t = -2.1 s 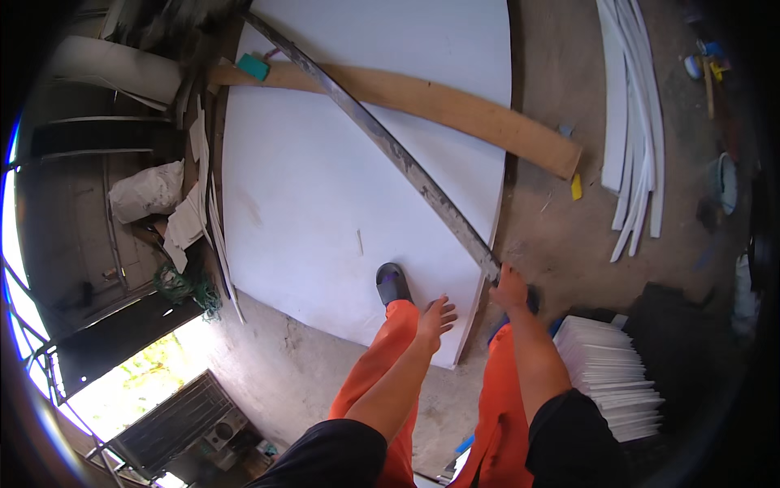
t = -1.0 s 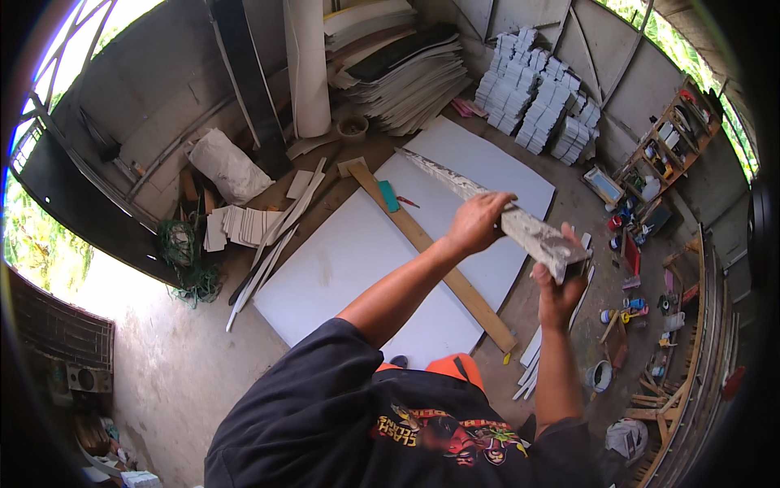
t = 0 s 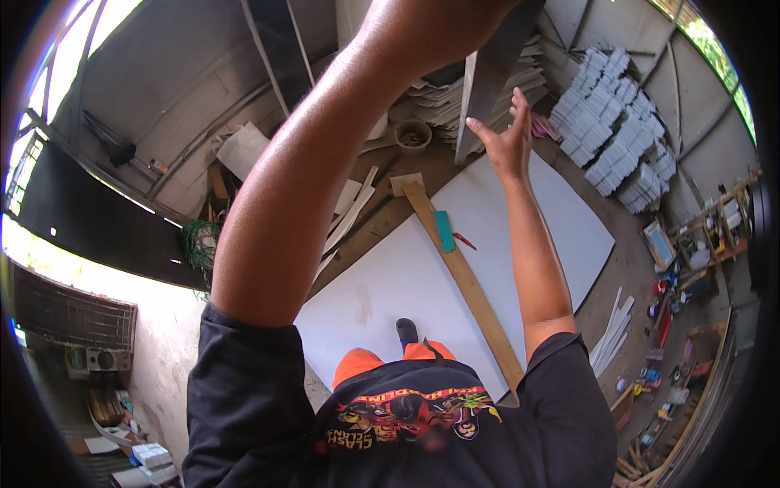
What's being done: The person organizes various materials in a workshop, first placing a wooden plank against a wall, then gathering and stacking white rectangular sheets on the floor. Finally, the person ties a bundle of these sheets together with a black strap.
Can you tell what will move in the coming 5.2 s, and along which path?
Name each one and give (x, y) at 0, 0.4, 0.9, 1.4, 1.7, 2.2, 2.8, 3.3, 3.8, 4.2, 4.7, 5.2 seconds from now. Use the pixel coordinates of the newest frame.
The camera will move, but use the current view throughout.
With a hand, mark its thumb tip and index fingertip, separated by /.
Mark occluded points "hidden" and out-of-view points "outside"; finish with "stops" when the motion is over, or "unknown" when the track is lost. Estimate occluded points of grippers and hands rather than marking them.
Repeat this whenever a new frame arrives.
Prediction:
long gray metal bar: (487, 73) (408, 28) outside (344, 8) (317, 14) (306, 10) (298, 8) outside outside (308, 0) (298, 38) (298, 38)
left hand: outside outside (347, 30)/(344, 24) (351, 21)/(345, 21) (326, 21)/(319, 22) (310, 16)/(305, 19) (299, 17)/(295, 22) (304, 30)/(300, 38) (310, 43)/(304, 46) (311, 38)/(305, 42) (308, 31)/(313, 34) (365, 72)/(366, 78)
right hand: (472, 119)/(516, 90) (397, 74)/(422, 51) outside outside outside outside outside outside outside (288, 2)/outside (301, 11)/(313, 0) (360, 66)/(371, 66)

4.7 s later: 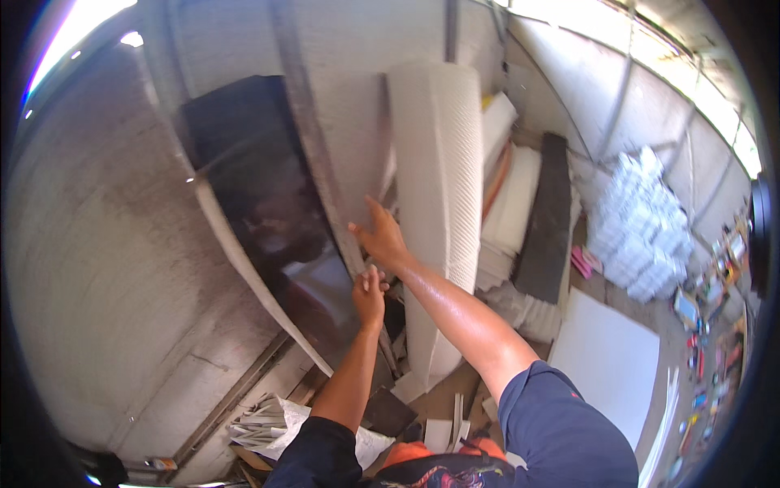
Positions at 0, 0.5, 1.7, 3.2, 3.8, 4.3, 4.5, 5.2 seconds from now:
long wooden plank: (525, 418) (525, 418) (549, 438) (593, 396) (606, 347) (636, 304) (612, 299) (414, 311)
teal flat template: (549, 426) (549, 426) (546, 423) (547, 409) stops
left hand: (371, 269)/(377, 271) (503, 346)/(503, 354) (496, 408)/(481, 403) (533, 388)/(527, 384) (571, 302)/(565, 299) (583, 353)/(582, 343) (549, 340)/(546, 325) (387, 332)/(385, 322)
right hand: (353, 226)/(371, 193) (505, 349)/(514, 340) (539, 430)/(544, 417) (565, 384)/(576, 378) (596, 400)/(605, 396) (616, 356)/(618, 345) (595, 339)/(596, 321) (429, 297)/(426, 286)

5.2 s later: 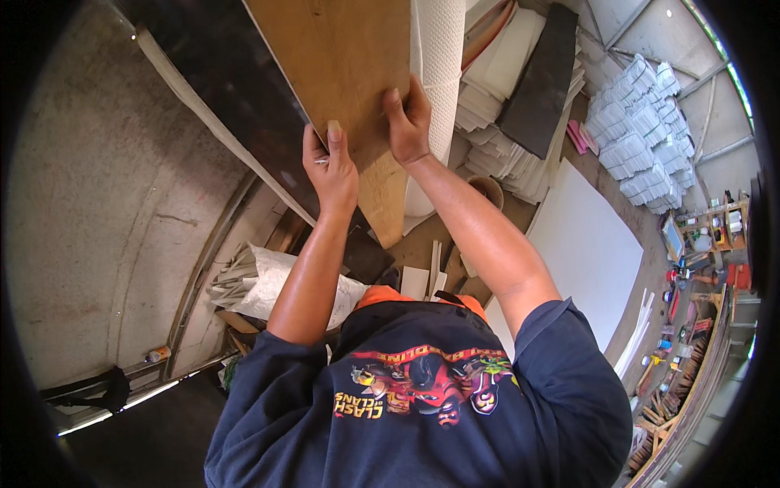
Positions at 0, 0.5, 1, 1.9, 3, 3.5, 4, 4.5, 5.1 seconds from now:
long wooden plank: (360, 91) (336, 85) (313, 61) (274, 33) (268, 42) (244, 98) (244, 98) (244, 98) hidden
left hand: (332, 123)/(336, 117) (295, 112)/(296, 100) (284, 90)/(280, 93) (281, 93)/(251, 89) (294, 103)/(251, 100) (342, 107)/(333, 98) (522, 203)/(521, 204) (557, 284)/(551, 284) (524, 300)/(520, 293)
right hand: (386, 87)/(386, 80) (342, 69)/(347, 70) (323, 59)/(330, 52) (293, 69)/(306, 51) (287, 84)/(302, 60) (348, 108)/(361, 87) (525, 208)/(536, 203) (553, 288)/(559, 286) (528, 305)/(534, 308)

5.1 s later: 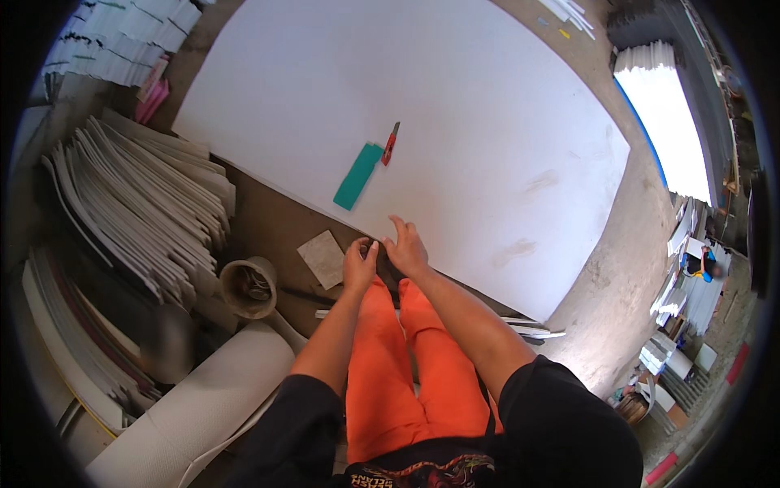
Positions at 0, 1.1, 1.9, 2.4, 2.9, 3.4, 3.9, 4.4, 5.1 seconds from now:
teal flat template: (358, 176) (365, 232) (516, 263) (603, 337) (611, 366) (649, 338) (682, 320) (697, 284) (711, 219)
red utility knife: (390, 144) (396, 218) (537, 275) (622, 337) (625, 368) (658, 340) (690, 318) (704, 284) (712, 216)
left hand: (376, 245)/(365, 240) (375, 238)/(370, 238) (525, 290)/(509, 274) (607, 347)/(591, 331) (610, 370)/(600, 360) (644, 344)/(636, 339) (680, 326)/(673, 319) (695, 291)/(690, 283) (712, 225)/(704, 218)
right hand: (385, 239)/(392, 216) (399, 230)/(404, 214) (519, 295)/(540, 271) (603, 352)/(613, 334) (607, 377)/(613, 366) (640, 350)/(647, 340) (673, 330)/(682, 321) (693, 297)/(698, 287) (712, 229)/(709, 225)

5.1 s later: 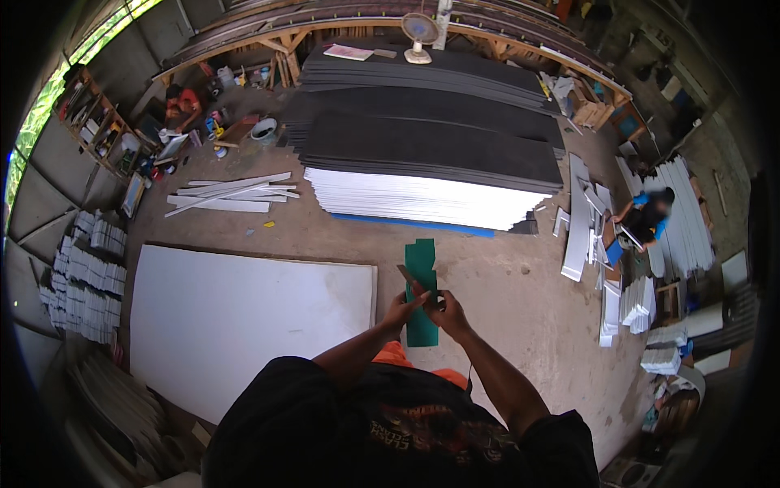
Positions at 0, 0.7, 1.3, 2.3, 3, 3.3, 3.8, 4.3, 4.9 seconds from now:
teal flat template: (422, 288) (401, 195) (374, 177) (340, 126) (341, 113) (342, 112) (342, 109) (343, 106) (347, 103)
red utility knife: (414, 284) (391, 188) (364, 170) (334, 121) (340, 113) (341, 113) (343, 110) (340, 102) (343, 98)
left hand: (423, 296)/(422, 291) (402, 191)/(401, 200) (372, 175)/(363, 186) (347, 133)/(337, 143) (346, 108)/(343, 126) (348, 107)/(347, 123) (347, 103)/(348, 118) (346, 115)/(350, 126) (303, 172)/(310, 176)
right hand: (424, 302)/(430, 294) (406, 203)/(405, 200) (378, 181)/(379, 180) (346, 132)/(345, 135) (347, 120)/(350, 122) (349, 120)/(351, 119) (352, 116)/(354, 114) (353, 115)/(354, 110) (311, 156)/(309, 155)

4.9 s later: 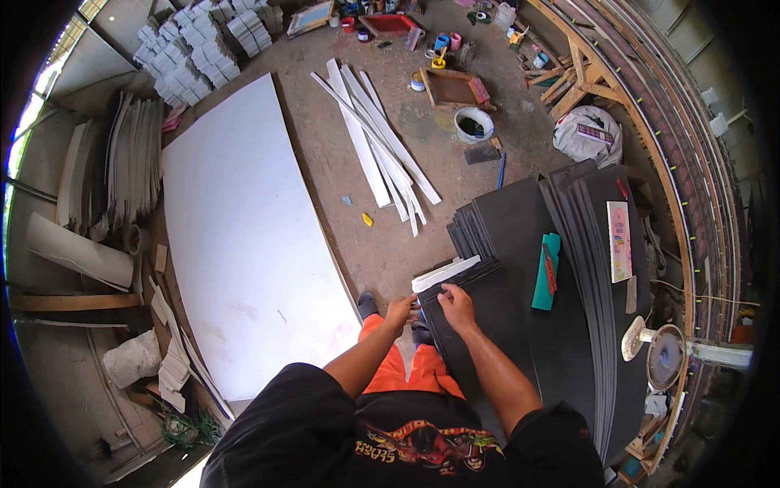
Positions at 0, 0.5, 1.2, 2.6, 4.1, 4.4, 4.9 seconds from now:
bunch of wide white strips: (361, 138) (361, 138) (361, 138) (371, 163) (325, 150) (294, 206) (285, 280)
left hand: (416, 292)/(419, 298) (362, 230)/(371, 237) (355, 161)/(358, 171) (379, 182)/(384, 190) (325, 176)/(324, 180) (284, 241)/(284, 236) (316, 371)/(305, 357)
right hand: (440, 295)/(443, 285) (377, 237)/(385, 225) (377, 173)/(392, 168) (395, 190)/(404, 187) (319, 157)/(321, 166) (296, 166)/(296, 176) (249, 198)/(251, 205)

